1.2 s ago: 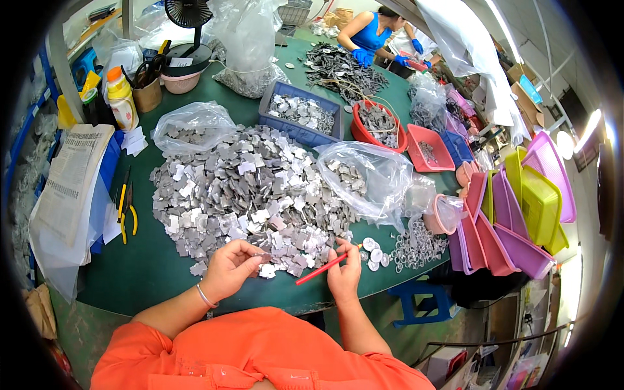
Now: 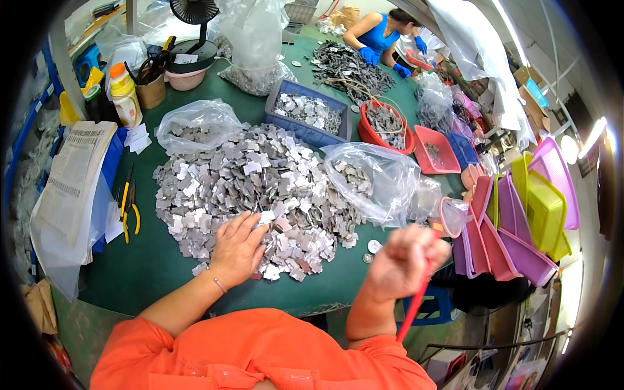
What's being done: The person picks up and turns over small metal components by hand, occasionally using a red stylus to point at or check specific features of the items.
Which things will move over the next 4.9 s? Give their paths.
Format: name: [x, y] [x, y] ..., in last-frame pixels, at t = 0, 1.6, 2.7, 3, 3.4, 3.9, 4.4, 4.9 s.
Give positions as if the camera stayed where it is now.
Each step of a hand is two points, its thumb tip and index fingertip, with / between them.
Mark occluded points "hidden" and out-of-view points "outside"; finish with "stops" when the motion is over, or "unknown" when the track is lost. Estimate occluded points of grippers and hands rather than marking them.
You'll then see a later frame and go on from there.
red stylus: [418, 295] hidden [314, 268] [318, 266] [321, 270] [319, 294] [317, 294] [344, 148]
small flat metal piece: hidden hidden hidden hidden hidden [305, 260] [295, 269] [320, 136]
left hand: [263, 247]/[266, 228] [263, 248]/[266, 229] [262, 249]/[266, 229] [262, 249]/[265, 229] [261, 245]/[265, 227] [282, 263]/[281, 246] [280, 269]/[286, 268] [260, 234]/[255, 214]

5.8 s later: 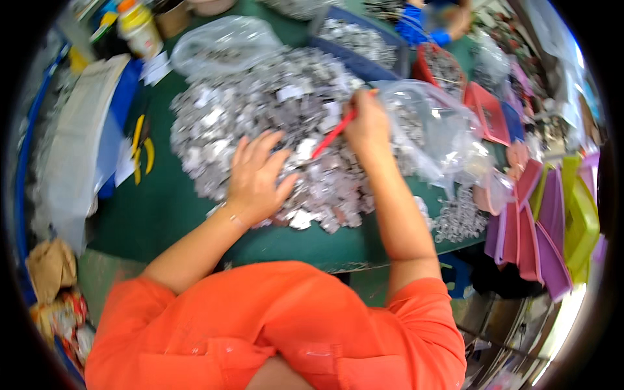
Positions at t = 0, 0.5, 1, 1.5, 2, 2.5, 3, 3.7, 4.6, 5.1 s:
red stylus: [339, 129] [334, 133] [337, 132] [342, 122] [354, 107] [362, 104] [345, 115] [333, 126] [338, 132] [521, 135]
left hand: [290, 177]/[287, 153] [283, 182]/[282, 157] [294, 179]/[289, 155] [292, 172]/[287, 153] [111, 330]/[112, 331] [184, 370]/[184, 374] [179, 326]/[179, 324] [246, 202]/[241, 161] [270, 144]/[275, 105] [264, 145]/[269, 106]
right hand: [348, 107]/[353, 104] [348, 111]/[351, 109] [353, 111]/[352, 109] [355, 103]/[353, 101] [352, 92]/[356, 90] [360, 94]/[365, 90] [351, 100]/[354, 95] [344, 109]/[348, 107] [346, 115]/[349, 112] [520, 110]/[500, 98]

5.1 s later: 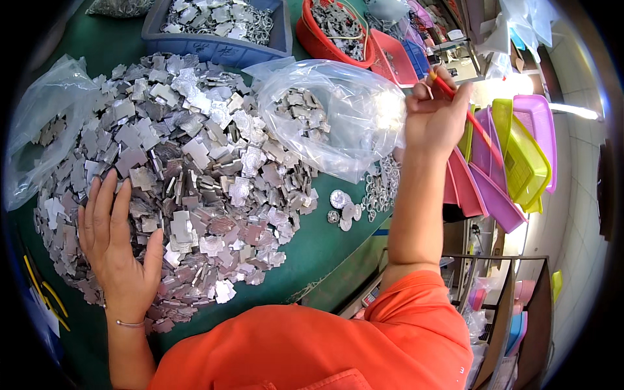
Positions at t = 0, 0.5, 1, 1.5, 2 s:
red stylus: [468, 115] [424, 113] [423, 114] [314, 220] [163, 385]
left hand: [142, 234]/[121, 184] [147, 230]/[124, 184] [155, 230]/[129, 185] [160, 215]/[136, 191] outside
right hand: [467, 85]/[440, 70] [429, 102]/[427, 116] [431, 99]/[426, 111] [274, 184]/[261, 178] [127, 389]/[116, 382]

